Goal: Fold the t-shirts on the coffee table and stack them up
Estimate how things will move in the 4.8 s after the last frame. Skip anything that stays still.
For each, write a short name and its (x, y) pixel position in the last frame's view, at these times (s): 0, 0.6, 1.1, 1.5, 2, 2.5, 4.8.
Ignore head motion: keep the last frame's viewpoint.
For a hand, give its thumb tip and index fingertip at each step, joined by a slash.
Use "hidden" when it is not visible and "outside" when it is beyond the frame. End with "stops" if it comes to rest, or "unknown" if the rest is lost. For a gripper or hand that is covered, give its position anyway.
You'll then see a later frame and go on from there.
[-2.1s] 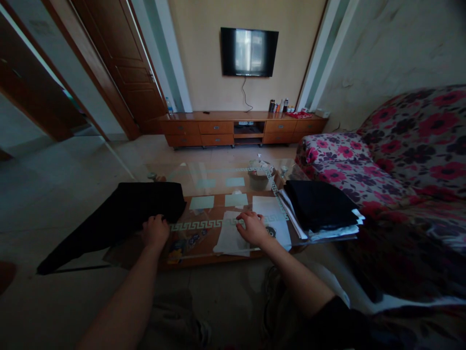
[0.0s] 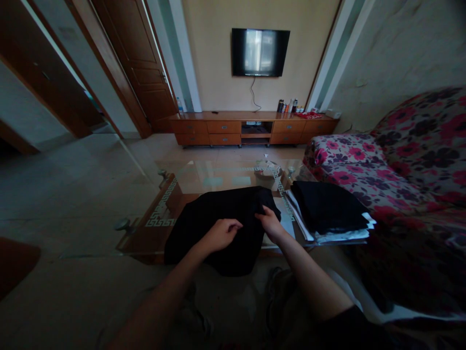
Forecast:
black t-shirt with pink and white logo: (222, 226) (231, 228) (243, 236) (250, 227) (255, 235) (254, 232) hidden
left hand: (235, 227)/(241, 226) (204, 217)/(201, 213) (239, 212)/(245, 209) (230, 220)/(228, 206) (227, 217)/(230, 212) (222, 205)/(221, 204) outside
right hand: (254, 215)/(251, 207) (258, 216)/(266, 210) (237, 229)/(235, 217) (251, 210)/(248, 209) (269, 200)/(259, 207) (265, 202)/(261, 202) outside/(444, 135)

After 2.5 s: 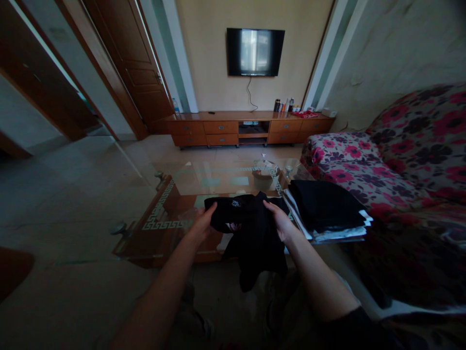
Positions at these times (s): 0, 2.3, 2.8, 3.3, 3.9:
black t-shirt with pink and white logo: (251, 233) (214, 260) (211, 257) (229, 227) (232, 222)
left hand: (219, 206)/(219, 205) outside outside (141, 163)/(144, 163) (199, 187)/(194, 180)
right hand: (263, 202)/(258, 203) outside/(437, 133) (425, 137)/(406, 145) (315, 155)/(311, 156) (269, 182)/(273, 177)

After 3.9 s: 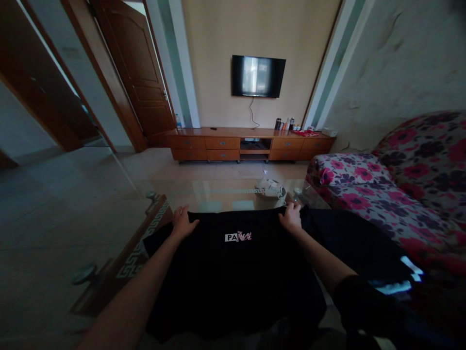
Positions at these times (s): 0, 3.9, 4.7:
left hand: (197, 218)/(191, 208) (153, 256)/(146, 244) (195, 261)/(193, 244)

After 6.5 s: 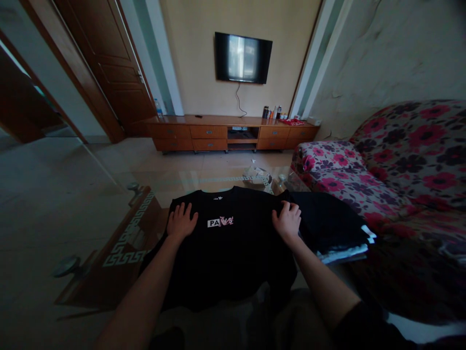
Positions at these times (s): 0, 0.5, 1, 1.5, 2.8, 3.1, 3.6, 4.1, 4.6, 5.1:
black t-shirt with pink and white logo: (220, 248) (213, 250) stops
left hand: (195, 214)/(189, 205) (186, 215)/(180, 206) (185, 215)/(180, 206) unknown
right hand: (276, 212)/(282, 204) (274, 218)/(285, 209) (271, 213)/(278, 213) (253, 233)/(244, 222) (267, 209)/(264, 212) (265, 226)/(268, 227) (273, 237)/(267, 233) (268, 226)/(265, 227) (268, 221)/(267, 221) (270, 228)/(266, 227)

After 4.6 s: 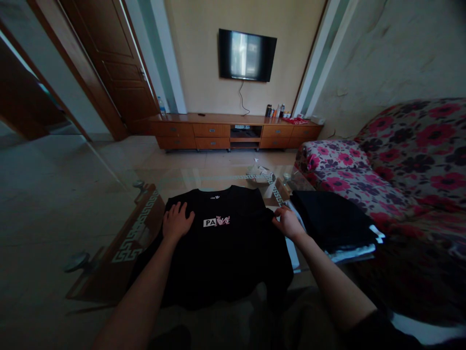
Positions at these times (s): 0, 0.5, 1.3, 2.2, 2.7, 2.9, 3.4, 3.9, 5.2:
right hand: (275, 219)/(274, 219) (277, 227)/(273, 225) (275, 231)/(271, 228) (270, 229)/(271, 226) (267, 228)/(266, 226) (268, 229)/(268, 224) (271, 230)/(265, 227) (266, 230)/(268, 227) (277, 228)/(273, 227)

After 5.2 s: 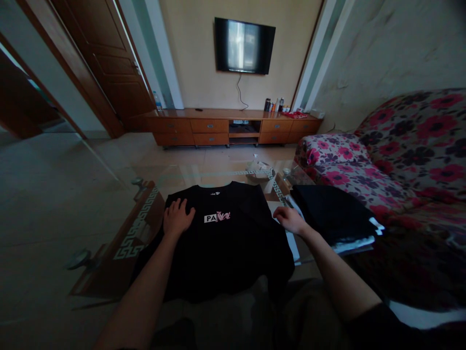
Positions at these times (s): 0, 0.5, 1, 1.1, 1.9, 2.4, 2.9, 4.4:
right hand: (278, 222)/(273, 222) (283, 222)/(280, 219) (266, 221)/(276, 217) (269, 220)/(277, 214) (272, 217)/(275, 220) (261, 217)/(263, 204) (250, 207)/(258, 196) (270, 219)/(275, 208)

